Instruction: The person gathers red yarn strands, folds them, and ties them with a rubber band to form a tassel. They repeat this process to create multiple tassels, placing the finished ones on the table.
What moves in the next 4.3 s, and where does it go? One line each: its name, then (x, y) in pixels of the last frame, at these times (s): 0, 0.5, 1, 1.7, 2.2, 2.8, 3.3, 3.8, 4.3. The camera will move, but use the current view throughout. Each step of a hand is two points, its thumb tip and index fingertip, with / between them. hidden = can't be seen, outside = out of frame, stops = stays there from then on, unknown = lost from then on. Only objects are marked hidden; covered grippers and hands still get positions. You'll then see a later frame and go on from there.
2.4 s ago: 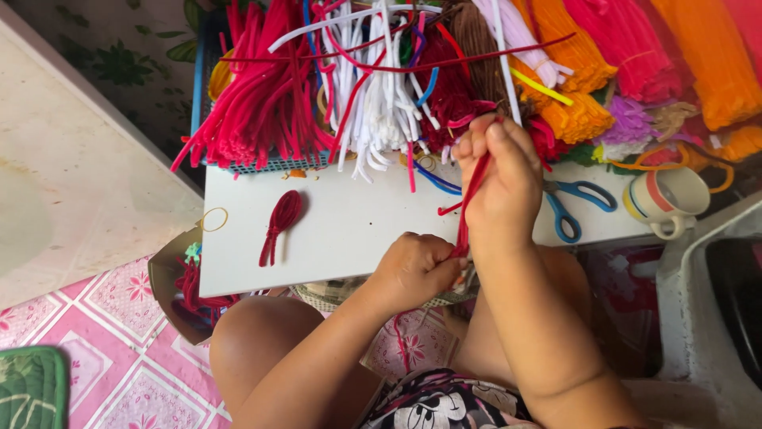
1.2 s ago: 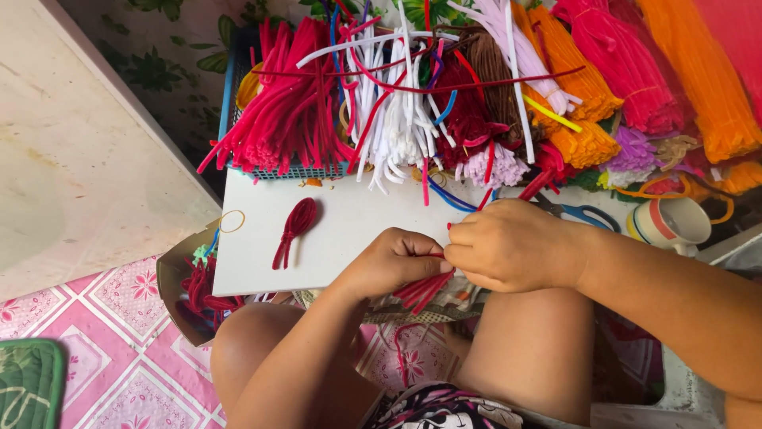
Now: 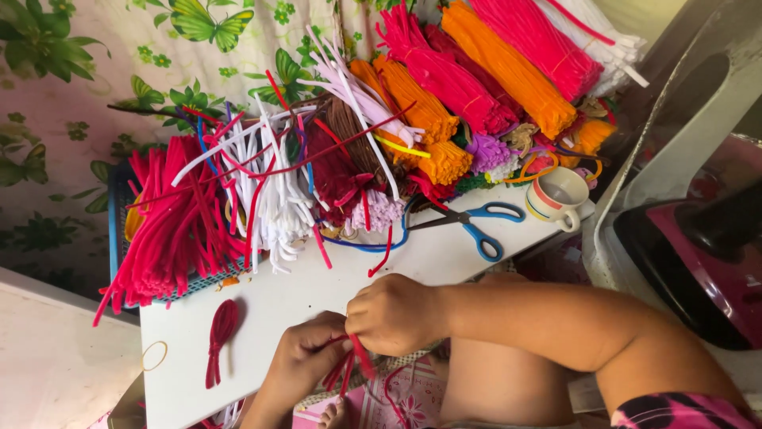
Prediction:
dark red pipe cleaner bunch: (345, 355) (338, 352) (328, 318) (310, 302) (320, 299) (304, 297) (313, 301) (326, 301) (330, 317)
left hand: (351, 342)/(359, 342) (344, 336)/(347, 344) (332, 324)/(331, 321) (309, 293)/(307, 306) (304, 300)/(302, 298) (295, 307)/(292, 307) (299, 305)/(299, 313) (305, 318)/(307, 310) (348, 321)/(363, 324)
right hand: (354, 337)/(365, 333) (332, 325)/(350, 323) (341, 313)/(349, 312) (314, 300)/(313, 303) (335, 288)/(336, 298) (313, 298)/(313, 306) (310, 329)/(307, 344) (334, 304)/(346, 301) (335, 310)/(309, 303)

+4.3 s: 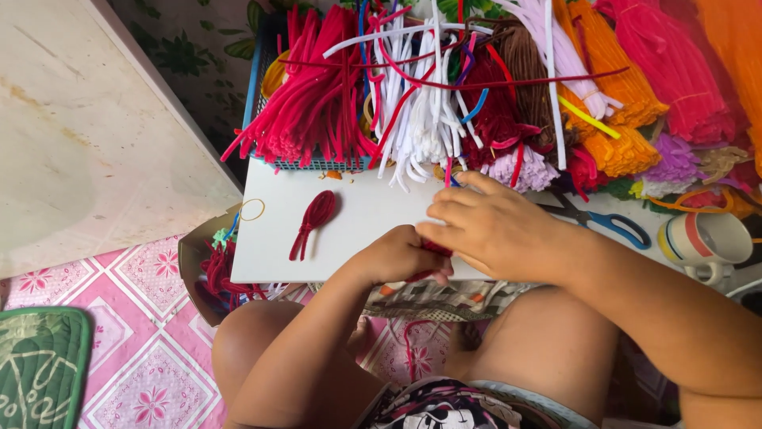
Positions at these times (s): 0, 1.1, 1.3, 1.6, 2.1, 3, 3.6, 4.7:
dark red pipe cleaner bunch: (433, 251) (400, 279) (395, 283) (398, 268) (425, 253) (435, 217) (448, 242) (426, 215)
left hand: (444, 263)/(454, 271) (441, 264)/(439, 270) (442, 266)/(442, 271) (439, 249)/(441, 259) (443, 262)/(444, 272) (431, 228)/(425, 241) (446, 249)/(441, 258) (422, 238)/(400, 179)
right hand: (448, 248)/(427, 229) (441, 250)/(444, 251) (443, 254)/(443, 254) (452, 237)/(446, 229) (427, 238)/(435, 236) (446, 217)/(449, 211) (444, 231)/(447, 232) (441, 240)/(448, 238)

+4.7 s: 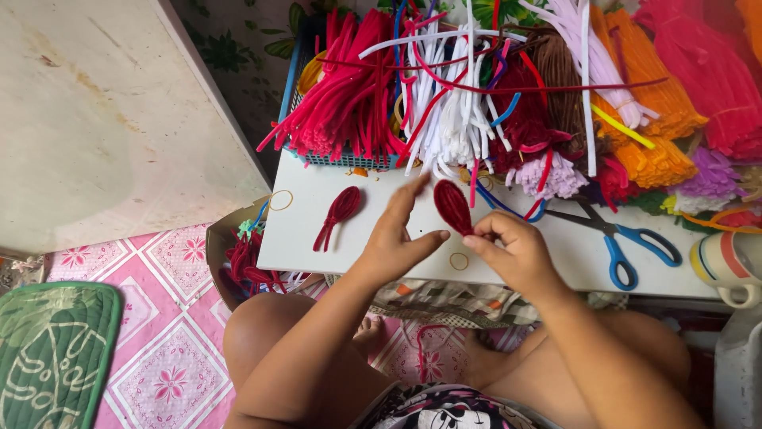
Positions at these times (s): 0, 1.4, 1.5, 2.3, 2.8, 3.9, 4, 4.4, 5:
dark red pipe cleaner bunch: (454, 210) (456, 261) (448, 259) (359, 205) stops
dark red pipe cleaner bunch: hidden hidden hidden (377, 63) (387, 158) (434, 213) (429, 207) (453, 135) (466, 152)
left hand: (446, 235)/(428, 176) (465, 271)/(466, 270) (455, 266)/(457, 265) (386, 80)/(379, 93) (382, 168)/(379, 165) (321, 226)/(330, 227) (313, 218)/(324, 221) (446, 195)/(447, 188) (484, 205)/(482, 193)
right hand: (464, 240)/(472, 238) (468, 244)/(455, 241) (462, 239)/(446, 234) (486, 228)/(468, 223) (503, 212)/(494, 194) (527, 212)/(520, 212) (528, 213)/(517, 209) (482, 201)/(468, 202) (475, 213)/(466, 220)

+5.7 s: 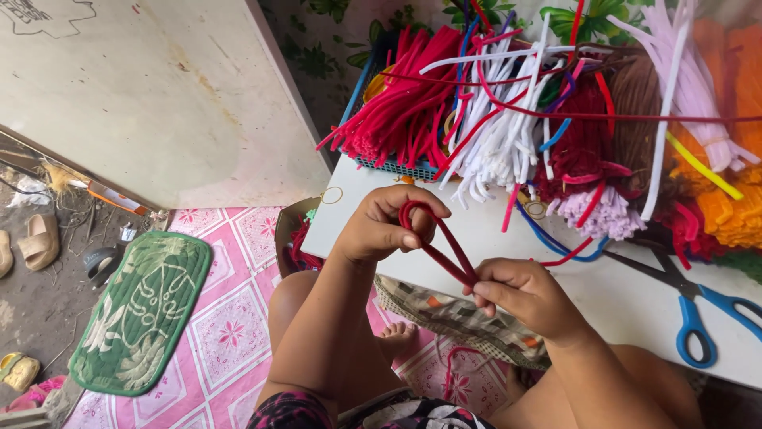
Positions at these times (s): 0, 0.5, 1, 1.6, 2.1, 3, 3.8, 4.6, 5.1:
dark red pipe cleaner bunch: (436, 244) (433, 251) (459, 248) (477, 259) (478, 250) (471, 258) (483, 271) (487, 272) (501, 270)
left hand: (419, 246)/(440, 213) (406, 227)/(424, 218) (462, 227)/(452, 235) (484, 249)/(475, 245) (464, 242)/(471, 235) (468, 240)/(470, 213) (478, 269)/(473, 271) (509, 249)/(506, 254) (504, 248)/(499, 252)
right hand: (477, 282)/(478, 304) (476, 297)/(477, 314) (483, 261)/(477, 242) (475, 264)/(462, 282) (485, 251)/(468, 260) (473, 277)/(470, 299) (493, 278)/(487, 283) (479, 258)/(481, 282) (493, 277)/(484, 300)

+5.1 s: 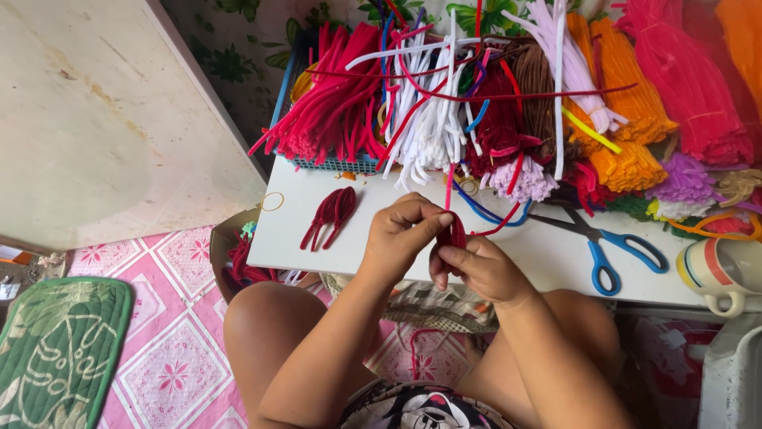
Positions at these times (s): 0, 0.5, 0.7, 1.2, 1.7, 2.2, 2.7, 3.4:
dark red pipe cleaner bunch: (449, 240) (444, 262) (429, 278) (402, 230) (384, 201) (373, 199) (371, 206) (325, 189)
long dark red pipe cleaner: (510, 97) (510, 97) (510, 97) (514, 97) (392, 189) (393, 222) (392, 226) (369, 217)
left hand: (449, 218)/(445, 223) (469, 258)/(444, 280) (454, 272)/(429, 288) (416, 227)/(416, 241) (397, 194)/(398, 212) (388, 199)/(390, 204) (379, 207)/(379, 210) (334, 192)/(334, 183)
right hand: (442, 249)/(437, 271) (462, 243)/(452, 235) (443, 250)/(432, 253) (468, 99)/(472, 95) (405, 212)/(406, 194) (401, 227)/(402, 227) (382, 223)/(385, 216) (503, 246)/(497, 244)

